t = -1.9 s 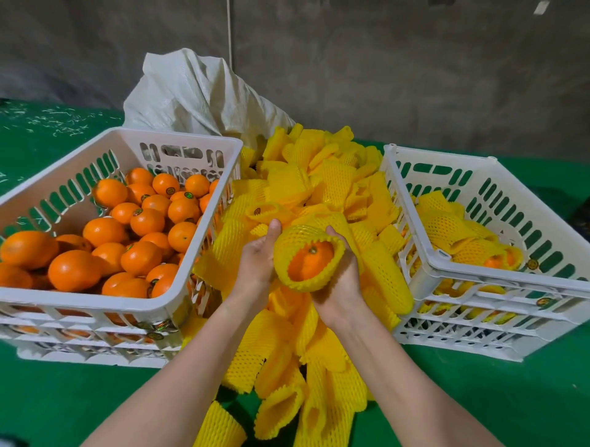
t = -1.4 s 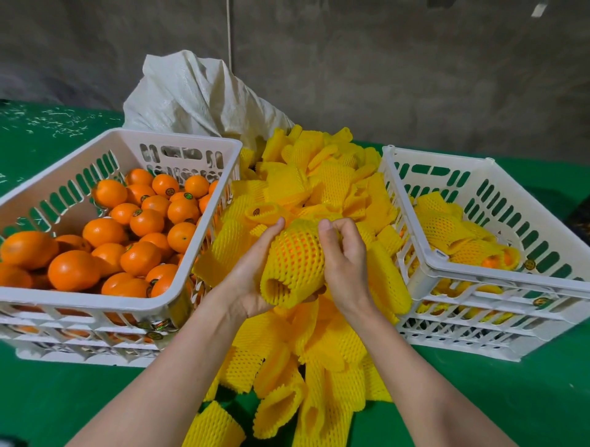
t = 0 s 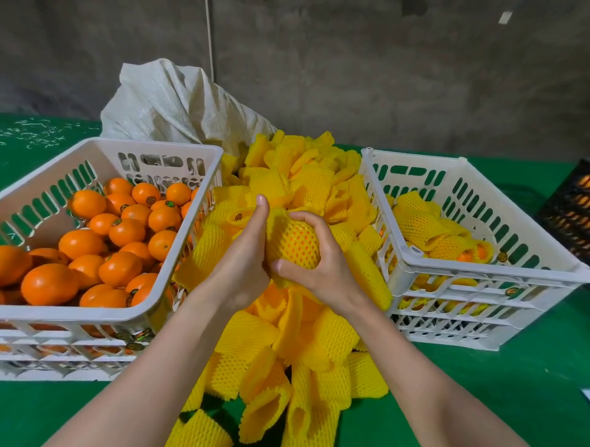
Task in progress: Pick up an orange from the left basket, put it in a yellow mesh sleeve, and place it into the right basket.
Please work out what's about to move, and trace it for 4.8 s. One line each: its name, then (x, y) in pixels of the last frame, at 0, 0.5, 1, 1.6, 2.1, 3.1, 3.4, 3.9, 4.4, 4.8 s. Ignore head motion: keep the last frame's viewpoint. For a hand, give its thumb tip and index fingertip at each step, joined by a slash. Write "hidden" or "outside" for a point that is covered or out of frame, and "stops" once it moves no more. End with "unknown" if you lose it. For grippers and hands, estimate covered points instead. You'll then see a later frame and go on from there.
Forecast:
orange: (295, 244) (406, 197) (426, 189) hidden hidden hidden hidden hidden hidden hidden
yellow mesh sleeve: (293, 241) (402, 195) (426, 187) (397, 187) hidden hidden hidden hidden hidden hidden
orange: hidden hidden hidden hidden hidden hidden (149, 233) (171, 205) (219, 219) (249, 218)
yellow mesh sleeve: hidden hidden hidden hidden hidden hidden (256, 268) (261, 261) (272, 255) (291, 253)
left hand: (266, 198)/(298, 212) (346, 235)/(366, 232) (408, 231)/(402, 239) (406, 229)/(410, 217) (299, 200)/(309, 197) (159, 291)/(153, 256) (167, 246)/(147, 207) (161, 198)/(176, 192) (218, 205)/(225, 204) (250, 204)/(248, 198)
right hand: (273, 264)/(288, 219) (379, 197)/(407, 173) (406, 188)/(433, 179) (390, 206)/(395, 193) (360, 176)/(354, 171) (204, 241)/(192, 228) (254, 224)/(246, 214) (261, 202)/(267, 202) (257, 216)/(243, 203) (273, 222)/(262, 213)

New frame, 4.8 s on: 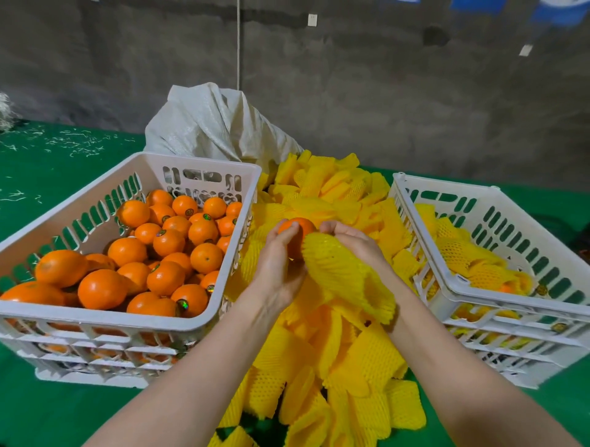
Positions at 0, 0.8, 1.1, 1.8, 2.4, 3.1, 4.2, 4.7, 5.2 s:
orange: (298, 237) (314, 249) (305, 242) (313, 261) (321, 266) (328, 275) (325, 273) (413, 259) hidden
yellow mesh sleeve: (347, 275) (346, 279) (329, 276) (320, 262) (322, 268) (328, 272) (327, 269) (415, 256) (460, 271)
left hand: (301, 224)/(297, 217) (342, 267)/(317, 221) (307, 243)/(308, 221) (299, 234)/(327, 240) (297, 226)/(300, 252) (301, 237)/(307, 264) (330, 243)/(335, 245) (357, 238)/(382, 239) (425, 269)/(447, 269)
right hand: (324, 243)/(319, 235) (350, 247)/(344, 237) (341, 238)/(334, 254) (331, 221)/(337, 247) (347, 226)/(316, 237) (340, 243)/(316, 247) (324, 275)/(327, 242) (388, 261)/(411, 234) (457, 287)/(443, 267)

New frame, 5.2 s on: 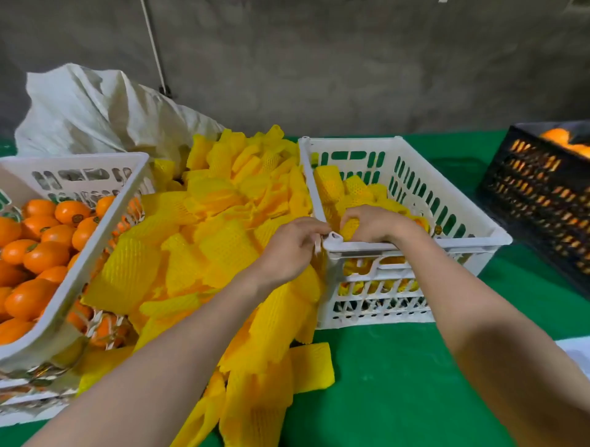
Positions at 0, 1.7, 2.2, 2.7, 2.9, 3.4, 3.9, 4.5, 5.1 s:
orange: (30, 299) (30, 299) (30, 289) (61, 218) (110, 221) (166, 249) (181, 265) (183, 250) (195, 255)
yellow mesh sleeve: hidden (77, 261) (67, 273) (125, 285) (143, 284) (207, 263) (191, 271) (194, 249) (201, 256)
left hand: (304, 234)/(327, 229) (22, 210)/(28, 220) (46, 292)/(39, 273) (68, 211)/(76, 185) (113, 221)/(124, 191) (178, 245)/(184, 218) (160, 226)/(197, 231) (150, 224)/(160, 238) (147, 227)/(179, 241)
right hand: (348, 244)/(339, 227) (66, 218)/(67, 221) (56, 228)/(57, 233) (114, 236)/(98, 241) (137, 235)/(114, 239) (201, 219)/(197, 230) (214, 224)/(206, 230) (207, 231)/(167, 249) (214, 228)/(189, 226)

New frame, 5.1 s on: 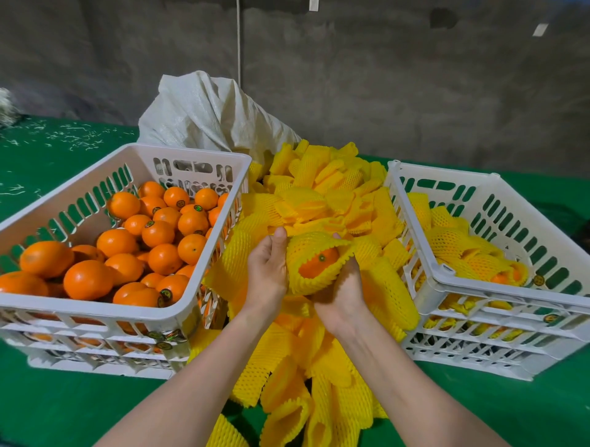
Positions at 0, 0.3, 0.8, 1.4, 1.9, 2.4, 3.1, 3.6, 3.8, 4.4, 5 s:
orange: (315, 261) (310, 263) (319, 267) (337, 270) (402, 258) hidden hidden hidden hidden hidden hidden
yellow mesh sleeve: (316, 262) (308, 262) (314, 269) (331, 269) (383, 250) (498, 249) hidden hidden hidden hidden hidden
yellow mesh sleeve: hidden hidden hidden hidden hidden hidden hidden (333, 253) (301, 241) (210, 234) (235, 257)
left hand: (279, 227)/(297, 244) (287, 224)/(293, 246) (315, 232)/(336, 252) (336, 235)/(350, 250) (353, 222)/(367, 225) (441, 253)/(446, 255) (352, 229)/(370, 224) (280, 242)/(283, 236) (301, 239)/(289, 215) (193, 196)/(204, 203) (188, 245)/(189, 219)
right hand: (332, 238)/(306, 232) (326, 236)/(301, 235) (342, 228)/(347, 257) (354, 234)/(353, 229) (362, 263)/(383, 229) (500, 258)/(508, 232) (404, 229)/(400, 219) (350, 236)/(352, 228) (319, 218)/(313, 204) (219, 214)/(225, 215) (241, 235)/(247, 228)

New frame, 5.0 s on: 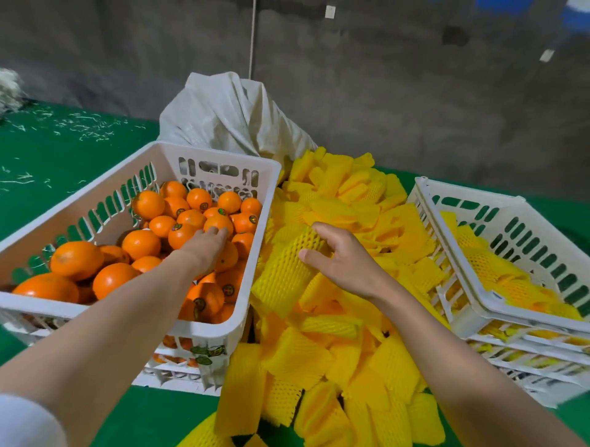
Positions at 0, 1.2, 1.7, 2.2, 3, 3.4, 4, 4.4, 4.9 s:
orange: (224, 255) (382, 269) (383, 273) (368, 274) (389, 286) (384, 282) (380, 282) (390, 282) (382, 297)
yellow mesh sleeve: (287, 272) (379, 347) (392, 343) (403, 299) (396, 292) (387, 282) (374, 282) (381, 280) (371, 291)
left hand: (218, 251)/(219, 223) (370, 262)/(366, 236) (367, 264)/(370, 252) (377, 268)/(353, 248) (369, 253)/(389, 261) (354, 239)/(384, 252) (343, 245)/(339, 287) (346, 248)/(349, 274) (351, 244)/(370, 266)
right hand: (294, 249)/(299, 242) (374, 307)/(369, 297) (381, 297)/(375, 285) (391, 273)/(397, 269) (399, 247)/(397, 275) (392, 253)/(377, 253) (387, 253)/(360, 260) (391, 255)/(370, 253) (402, 249)/(383, 246)

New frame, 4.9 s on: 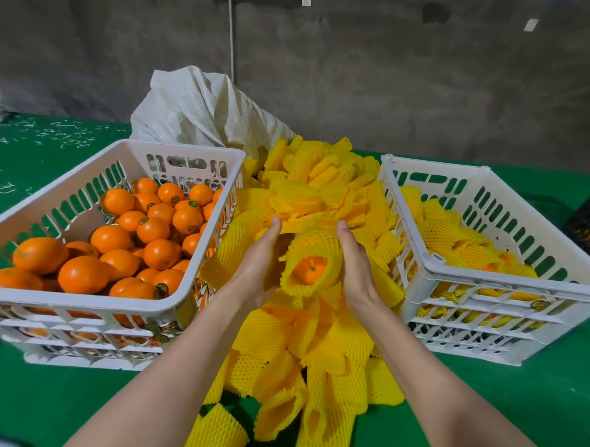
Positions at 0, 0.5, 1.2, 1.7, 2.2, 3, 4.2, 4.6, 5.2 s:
orange: (312, 264) (314, 269) (326, 251) (326, 273) (440, 227) hidden hidden hidden hidden
yellow mesh sleeve: (312, 262) (316, 267) (326, 251) (326, 275) (442, 222) (488, 225) (477, 224) stops
yellow mesh sleeve: hidden hidden hidden hidden hidden hidden (261, 242) (199, 241) (203, 251)
orange: (161, 254) (161, 254) (161, 254) (161, 254) (161, 254) (161, 254) (161, 254) (161, 254) (188, 241)
left hand: (289, 218)/(311, 239) (312, 227)/(326, 245) (301, 207)/(312, 235) (337, 226)/(317, 242) (381, 219)/(393, 223) (449, 244)/(446, 244) (267, 231)/(239, 234) unknown
right hand: (336, 219)/(322, 219) (334, 225)/(353, 254) (339, 227)/(309, 240) (328, 260)/(319, 242) (437, 214)/(446, 192) (470, 213)/(479, 198) (259, 220)/(272, 209) (205, 214)/(208, 216) (208, 226)/(208, 226)

